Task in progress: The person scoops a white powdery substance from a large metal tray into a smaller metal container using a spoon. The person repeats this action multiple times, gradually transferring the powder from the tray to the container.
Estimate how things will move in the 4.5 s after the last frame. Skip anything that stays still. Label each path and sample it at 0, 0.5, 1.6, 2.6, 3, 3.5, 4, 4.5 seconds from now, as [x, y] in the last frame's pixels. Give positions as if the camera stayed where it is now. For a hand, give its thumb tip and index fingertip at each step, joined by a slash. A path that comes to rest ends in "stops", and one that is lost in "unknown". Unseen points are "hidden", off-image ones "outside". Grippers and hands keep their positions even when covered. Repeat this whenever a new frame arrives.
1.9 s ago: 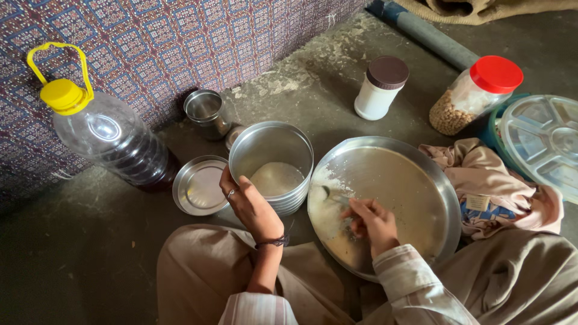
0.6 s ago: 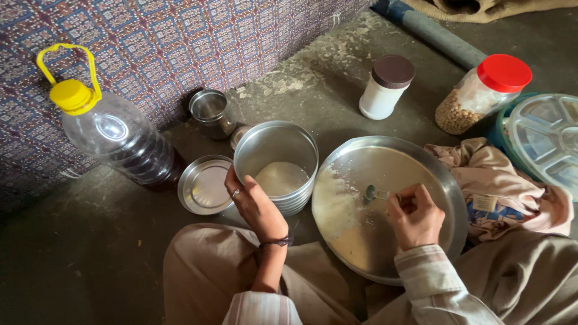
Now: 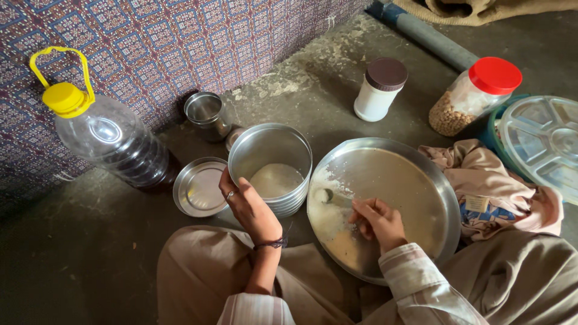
small metal spoon: [340, 200] [350, 156] [348, 188] [345, 159] [297, 171] [361, 167] [349, 217] [353, 205]
right hand: [357, 201]/[358, 210] [377, 170]/[374, 178] [363, 193]/[366, 198] [372, 173]/[371, 181] [316, 185]/[324, 180] [372, 176]/[376, 180] [353, 208]/[358, 211] [372, 196]/[370, 200]

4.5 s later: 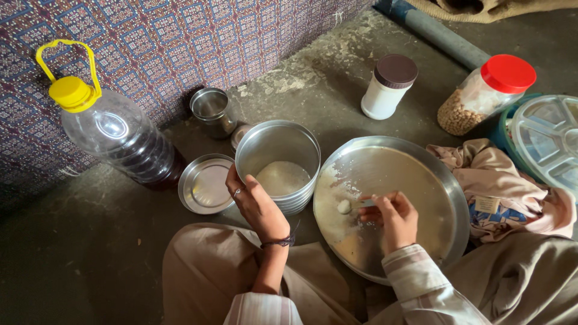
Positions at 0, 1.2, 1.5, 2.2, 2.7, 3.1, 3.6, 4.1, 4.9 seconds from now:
small metal spoon: [360, 205] [366, 202] [344, 205] [318, 158] [373, 209] [353, 241] [342, 206] [357, 204] [370, 169]
right hand: [379, 196]/[378, 200] [375, 198]/[382, 202] [360, 202]/[360, 208] [332, 172]/[337, 160] [389, 193]/[393, 201] [351, 220]/[360, 227] [355, 198]/[357, 204] [372, 199]/[377, 205] [397, 173]/[400, 179]

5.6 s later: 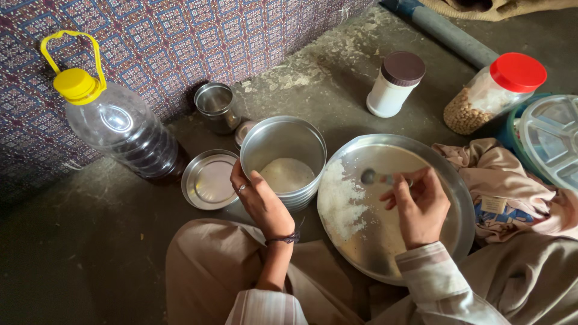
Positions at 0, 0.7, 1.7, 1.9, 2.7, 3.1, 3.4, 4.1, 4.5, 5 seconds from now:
small metal spoon: [384, 179] [345, 205] [373, 170] [381, 175] [343, 189] [358, 195] [355, 153] [366, 167] [359, 201] [351, 201]
right hand: [399, 174]/[402, 178] [360, 202]/[363, 208] [383, 172]/[389, 171] [390, 178]/[391, 174] [350, 196]/[348, 188] [376, 195]/[368, 194] [381, 167]/[366, 163] [377, 179]/[374, 165] [370, 202]/[367, 203] [364, 203]/[354, 209]

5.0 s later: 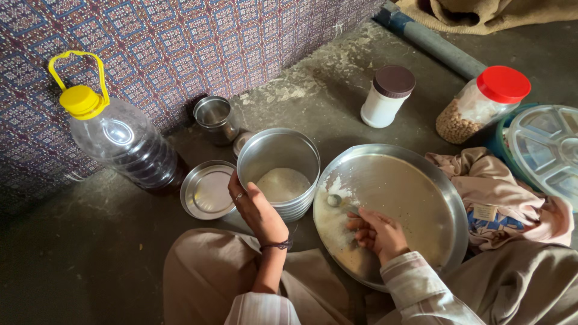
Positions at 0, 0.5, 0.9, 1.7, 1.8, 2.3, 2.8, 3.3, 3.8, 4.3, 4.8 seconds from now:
small metal spoon: [348, 207] [321, 160] [366, 167] [345, 205] [351, 203] [320, 155] [383, 179] [339, 196] [342, 179] [361, 174] [348, 182]
right hand: [360, 209]/[351, 215] [340, 179]/[336, 168] [380, 180]/[375, 172] [362, 207]/[356, 210] [369, 204]/[366, 208] [336, 179]/[331, 156] [389, 191]/[387, 176] [350, 215]/[341, 199] [353, 196]/[340, 179] [368, 189]/[361, 175] [358, 200]/[350, 186]

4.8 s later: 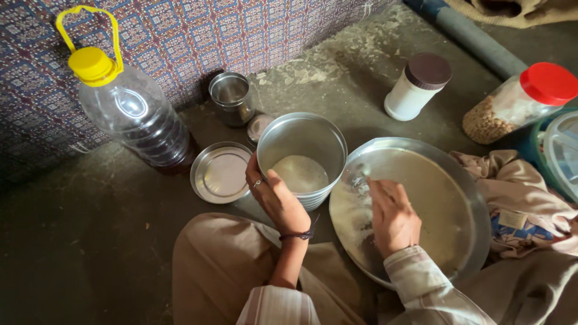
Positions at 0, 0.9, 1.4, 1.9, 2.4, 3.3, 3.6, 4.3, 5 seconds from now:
small metal spoon: [368, 178] [370, 183] [358, 177] [388, 191] [381, 192] [423, 185] [400, 191] [399, 198] [382, 199]
right hand: [376, 198]/[370, 182] [377, 194]/[375, 182] [365, 192]/[360, 176] [392, 198]/[394, 190] [385, 201]/[386, 192] [425, 194]/[425, 185] [413, 197]/[414, 189] [411, 201]/[413, 194] [389, 206]/[393, 196]

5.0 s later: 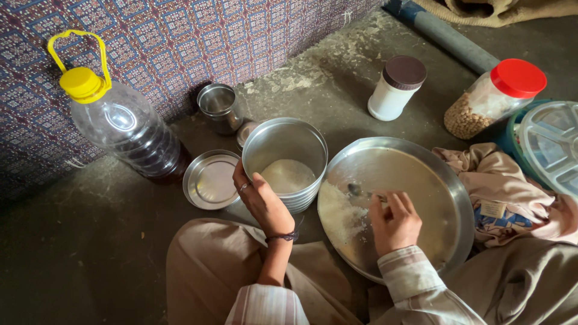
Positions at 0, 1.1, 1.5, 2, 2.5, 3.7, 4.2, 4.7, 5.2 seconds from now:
small metal spoon: [368, 194] [384, 195] [406, 178] [433, 191] [432, 203] [416, 200] [410, 199] [411, 194] [399, 191]
right hand: [376, 200]/[379, 191] [395, 195]/[398, 189] [415, 185]/[415, 176] [446, 196]/[448, 190] [443, 197]/[448, 199] [428, 194]/[432, 196] [422, 195]/[426, 193] [423, 194]/[427, 191] [407, 197]/[406, 188]

